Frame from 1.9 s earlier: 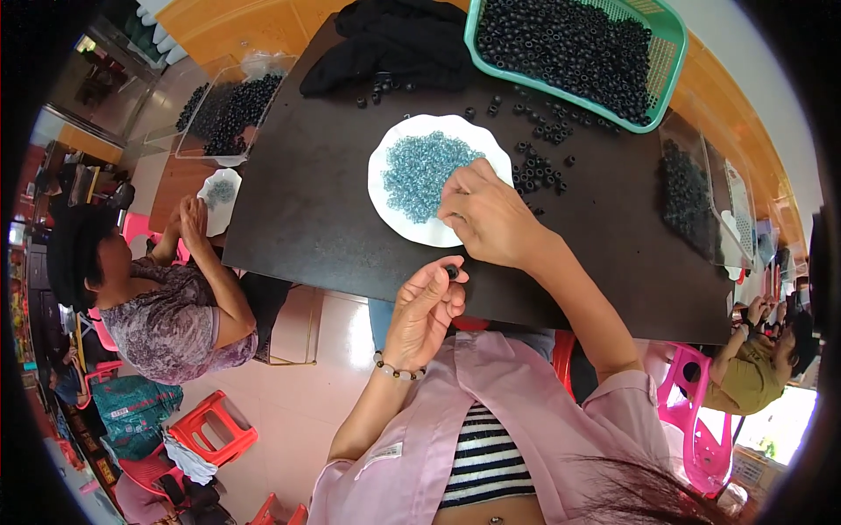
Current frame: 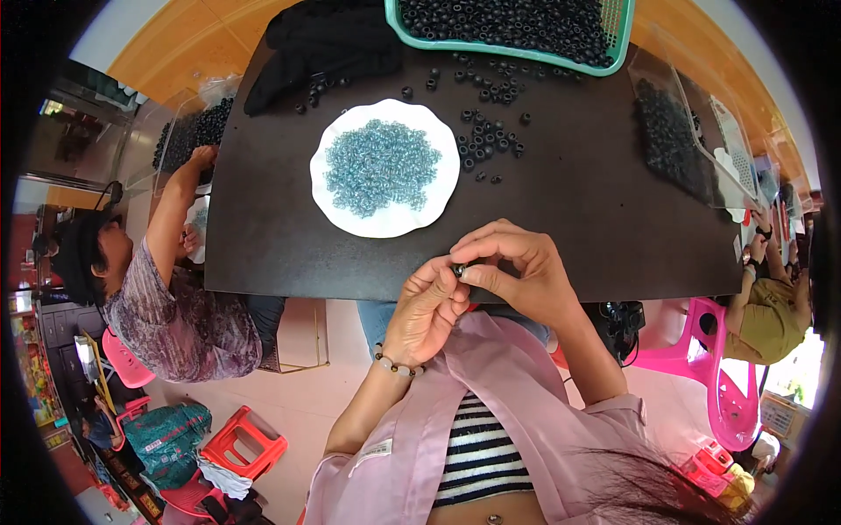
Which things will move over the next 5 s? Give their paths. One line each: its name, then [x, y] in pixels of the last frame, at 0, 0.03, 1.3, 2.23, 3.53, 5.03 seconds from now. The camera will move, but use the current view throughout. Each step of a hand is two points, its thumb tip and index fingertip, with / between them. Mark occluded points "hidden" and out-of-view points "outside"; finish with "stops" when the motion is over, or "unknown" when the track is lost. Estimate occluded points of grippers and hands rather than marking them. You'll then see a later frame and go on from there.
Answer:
large black bead: [457, 269] [457, 269] [455, 267] [460, 267] [471, 283] [469, 300]
small black insert ring: [497, 179] [497, 179] [497, 179] [490, 254] [476, 286] [470, 300]
left hand: [441, 270]/[454, 261] [441, 269]/[454, 261] [444, 267]/[466, 264] [446, 268]/[468, 264] [459, 285]/[471, 276] [456, 301]/[471, 304]
right hand: [471, 274]/[461, 261] [471, 274]/[460, 260] [510, 210]/[507, 192] [497, 257]/[500, 247] [486, 291]/[490, 275] [474, 316]/[455, 290]

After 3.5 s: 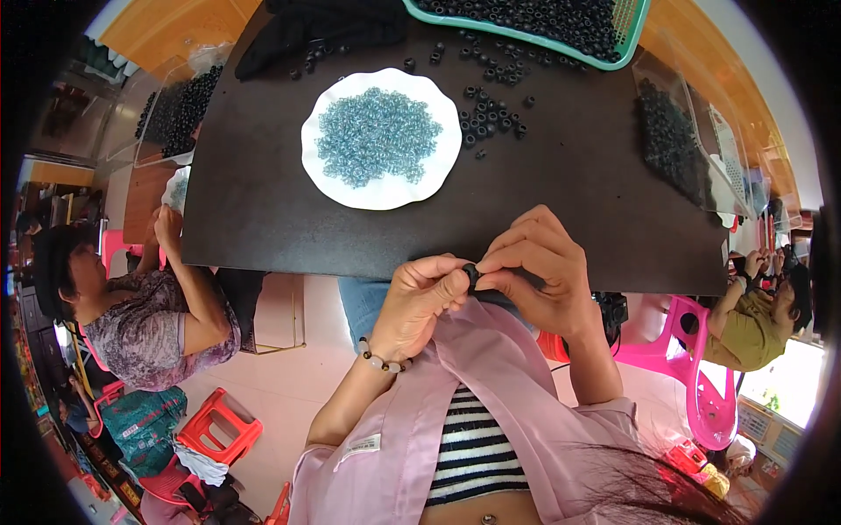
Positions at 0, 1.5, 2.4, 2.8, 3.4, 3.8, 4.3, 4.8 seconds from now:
large black bead: [470, 273] [472, 293] hidden hidden hidden hidden hidden hidden
small black insert ring: [476, 276] [472, 293] hidden hidden hidden hidden hidden hidden
large black bead: hidden hidden hidden hidden hidden [457, 255] [445, 258] [425, 243]
left hand: [457, 274]/[468, 265] [457, 292]/[471, 295] [430, 238]/[455, 232] [426, 241]/[447, 232] [430, 240]/[452, 233] [440, 259]/[446, 250] [431, 258]/[436, 249] [414, 247]/[420, 235]
right hand: [487, 282]/[493, 266] [480, 312]/[457, 280] [711, 123]/[713, 115] [601, 113]/[610, 107] [508, 174]/[512, 161] [476, 263]/[469, 245] [463, 266]/[464, 254] [457, 245]/[459, 239]

